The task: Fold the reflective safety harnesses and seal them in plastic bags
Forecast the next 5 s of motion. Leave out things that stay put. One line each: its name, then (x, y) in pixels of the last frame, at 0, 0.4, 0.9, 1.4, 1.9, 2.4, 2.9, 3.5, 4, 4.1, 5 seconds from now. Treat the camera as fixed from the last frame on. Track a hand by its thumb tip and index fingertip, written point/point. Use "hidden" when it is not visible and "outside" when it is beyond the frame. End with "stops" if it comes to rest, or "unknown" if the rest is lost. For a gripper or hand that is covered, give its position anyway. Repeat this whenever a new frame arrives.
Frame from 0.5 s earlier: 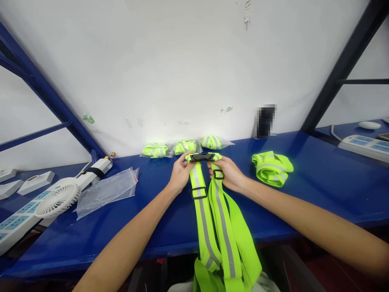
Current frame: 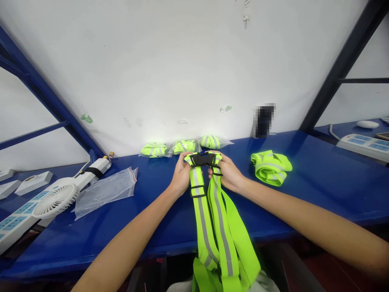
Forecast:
neon yellow reflective safety harness: (220, 223) (219, 221) (217, 221) (220, 221) (218, 219) (220, 223) (220, 220) (222, 218) (219, 215) (218, 214) (223, 217)
left hand: (198, 160)/(192, 155) (201, 162)/(192, 154) (195, 159)/(192, 154) (194, 155)/(195, 155) (200, 160)/(195, 153) (204, 163)/(197, 160) (202, 160)/(193, 156) (199, 157)/(186, 159) (198, 157)/(188, 154) (197, 157)/(189, 153) (200, 160)/(201, 157)
right hand: (211, 165)/(208, 152) (210, 162)/(205, 148) (213, 159)/(204, 150) (211, 158)/(206, 150) (215, 164)/(208, 148) (213, 162)/(216, 153) (211, 156)/(221, 154) (211, 153)/(215, 154) (211, 154)/(216, 148) stops

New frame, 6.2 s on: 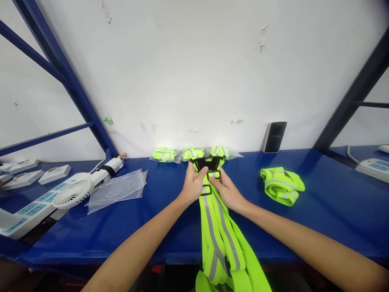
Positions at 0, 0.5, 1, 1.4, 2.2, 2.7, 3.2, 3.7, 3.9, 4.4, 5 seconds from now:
neon yellow reflective safety harness: (222, 225) (213, 222) (213, 223) (211, 224) (211, 229) (217, 218) (217, 221) (218, 222) (219, 220) (222, 214) (223, 217)
left hand: (209, 166)/(203, 160) (195, 159)/(189, 154) (199, 161)/(193, 156) (201, 162)/(195, 155) (209, 175)/(208, 171) (210, 170)/(203, 161) (214, 173)/(210, 167) (214, 174)/(213, 167) (214, 173)/(212, 165) (214, 174)/(207, 178) (217, 178)/(217, 172)
right hand: (209, 176)/(208, 167) (202, 185)/(202, 192) (200, 196)/(202, 199) (224, 165)/(215, 164) (217, 172)/(210, 168) (213, 176)/(216, 153) (217, 173)/(217, 163) (215, 173)/(211, 168) (215, 170)/(212, 166) (222, 162)/(222, 159) (217, 168)/(215, 164)

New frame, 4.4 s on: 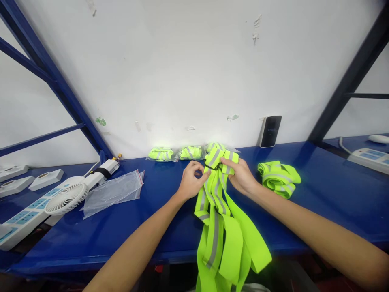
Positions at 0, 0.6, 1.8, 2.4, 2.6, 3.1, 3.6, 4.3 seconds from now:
neon yellow reflective safety harness: (222, 211) (223, 214) (218, 213) (215, 216) (211, 215) (215, 211) (213, 206) (208, 191)
left hand: (212, 171)/(205, 175) (216, 175)/(215, 169) (223, 181)/(221, 179) (218, 186)/(217, 179) (215, 186)/(215, 178) (213, 178)/(212, 175) (216, 174)/(211, 168) (208, 174)/(211, 161)
right hand: (219, 159)/(219, 156) (215, 165)/(213, 161) (214, 166)/(214, 156) (215, 185)/(204, 173) (214, 182)/(203, 177) (211, 178)/(208, 164) (217, 169)/(219, 156) (224, 163)/(226, 149)

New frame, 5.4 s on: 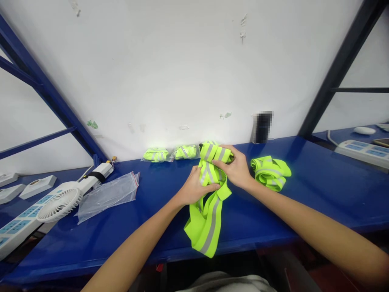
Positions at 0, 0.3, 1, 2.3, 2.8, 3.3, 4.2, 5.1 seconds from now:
neon yellow reflective safety harness: (210, 193) (208, 190) (210, 182) (214, 176) (215, 168) (213, 169) (211, 176) (210, 195)
left hand: (220, 185)/(213, 170) (209, 175)/(209, 174) (212, 178)/(201, 155) (223, 186)/(216, 178) (215, 181)/(212, 188) (210, 177)/(198, 182) (213, 184)/(205, 181) (214, 177)/(209, 174)
right hand: (214, 160)/(218, 149) (213, 161)/(217, 149) (216, 157)/(221, 146) (219, 154)/(224, 144) (223, 150)/(229, 141) (227, 147)/(233, 139) (220, 160)/(222, 146) (219, 171)/(203, 163)

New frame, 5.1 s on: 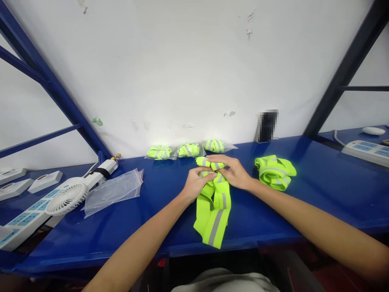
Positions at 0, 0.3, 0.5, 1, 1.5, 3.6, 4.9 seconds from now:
neon yellow reflective safety harness: (214, 193) (214, 194) (212, 194) (209, 176) (210, 175) (211, 177) (213, 169)
left hand: (219, 175)/(213, 171) (211, 172)/(200, 158) (208, 164)/(203, 159) (206, 164)/(202, 158) (205, 164)/(202, 155) (202, 163)/(201, 156) (213, 168)/(211, 160)
right hand: (223, 170)/(207, 161) (222, 170)/(206, 167) (223, 172)/(206, 169) (213, 167)/(209, 155) (210, 169)/(210, 155) (216, 162)/(205, 164) (218, 168)/(217, 155)

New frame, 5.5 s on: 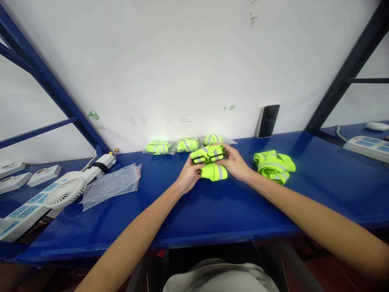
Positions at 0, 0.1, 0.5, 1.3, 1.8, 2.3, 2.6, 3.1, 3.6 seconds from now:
left hand: (207, 165)/(202, 154) (207, 165)/(201, 152) (201, 156)/(193, 148) (207, 161)/(193, 146) (210, 163)/(207, 175) (205, 164)/(203, 175) (203, 165)/(200, 175) (202, 157)/(193, 142) (203, 157)/(195, 143)
right hand: (215, 162)/(212, 147) (216, 161)/(212, 148) (219, 165)/(207, 155) (210, 159)/(207, 155) (213, 154)/(210, 152) (208, 159)/(214, 147) (209, 162)/(216, 147) (211, 159)/(217, 146) (212, 165)/(216, 150)

